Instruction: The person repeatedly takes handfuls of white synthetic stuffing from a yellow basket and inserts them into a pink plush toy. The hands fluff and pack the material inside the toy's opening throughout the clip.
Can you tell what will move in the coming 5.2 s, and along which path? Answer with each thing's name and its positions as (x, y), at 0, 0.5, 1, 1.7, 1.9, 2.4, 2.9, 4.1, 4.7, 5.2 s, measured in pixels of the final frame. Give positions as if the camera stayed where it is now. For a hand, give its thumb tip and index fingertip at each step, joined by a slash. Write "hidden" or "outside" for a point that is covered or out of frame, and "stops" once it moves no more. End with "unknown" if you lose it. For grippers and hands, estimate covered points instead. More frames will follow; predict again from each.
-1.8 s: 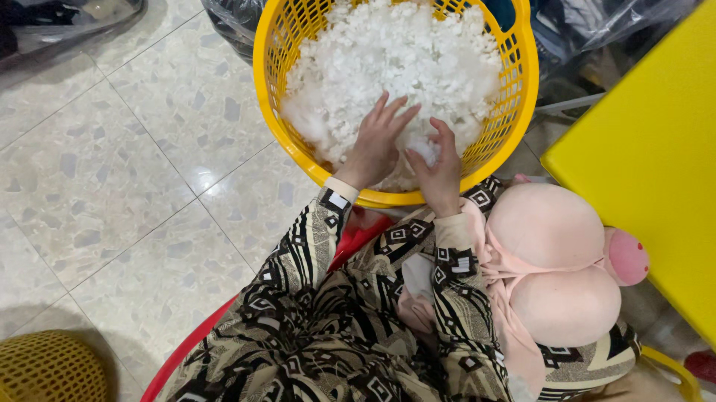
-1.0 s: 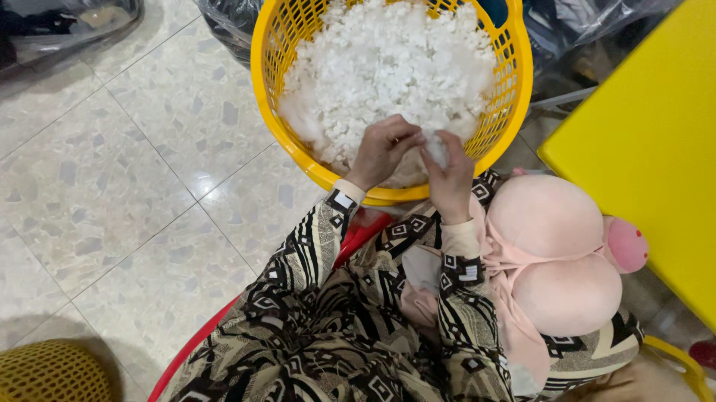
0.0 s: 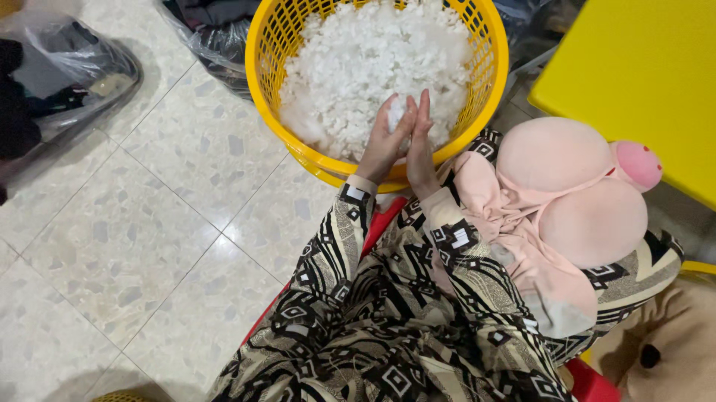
handful of white stuffing: (397, 114) (400, 118) (382, 124) (412, 123) (407, 131) (432, 130) (416, 123) (394, 111) (430, 123) (397, 115)
left hand: (399, 114)/(401, 97) (406, 115)/(406, 102) (371, 98)/(378, 97) (406, 110)/(407, 98) (400, 112)/(395, 109) (305, 86)/(300, 83) (409, 118)/(410, 101) (404, 119)/(400, 95) (415, 117)/(424, 107) (404, 115)/(401, 104)
right hand: (432, 124)/(428, 92) (415, 120)/(425, 92) (496, 57)/(493, 50) (411, 133)/(412, 110) (417, 137)/(413, 124) (431, 134)/(428, 121) (409, 135)/(417, 105) (428, 148)/(450, 104) (427, 135)/(441, 103) (391, 152)/(436, 91)

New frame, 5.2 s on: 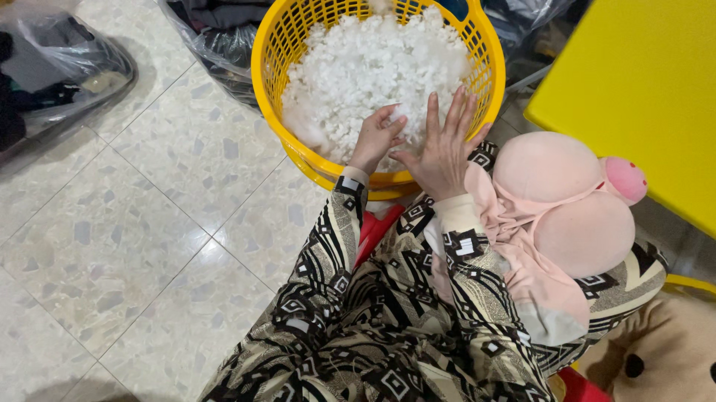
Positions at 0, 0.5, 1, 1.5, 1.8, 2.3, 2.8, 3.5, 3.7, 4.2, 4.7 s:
handful of white stuffing: (397, 117) (418, 130) (425, 138) (424, 139) (419, 133) (387, 114) (365, 113) (419, 127) (419, 130) stops
left hand: (404, 117)/(402, 107) (416, 129)/(417, 126) (356, 87)/(353, 70) (390, 111)/(351, 69) (423, 142)/(423, 123) (391, 109)/(390, 104) (372, 100)/(367, 99) (412, 123)/(411, 118) (415, 123)/(414, 126) (369, 92)/(368, 78) (387, 115)/(361, 67)
right hand: (391, 152)/(436, 93) (406, 139)/(426, 106) (433, 146)/(432, 139) (431, 148)/(429, 138) (416, 144)/(424, 125) (469, 129)/(466, 121) (426, 138)/(456, 105) (424, 134)/(425, 120) (417, 138)/(426, 116) (422, 140)/(419, 132) (419, 138)/(418, 126)

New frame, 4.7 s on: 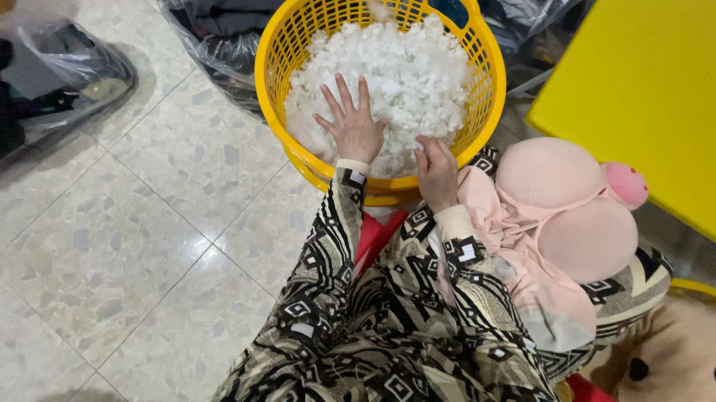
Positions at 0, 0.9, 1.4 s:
pink plush toy: (545, 226) (545, 226) (549, 246)
left hand: (387, 125)/(361, 79) (432, 123)/(427, 94) (484, 256)/(490, 255)
right hand: (420, 149)/(418, 137) (549, 197)/(579, 170) (532, 292)/(536, 281)

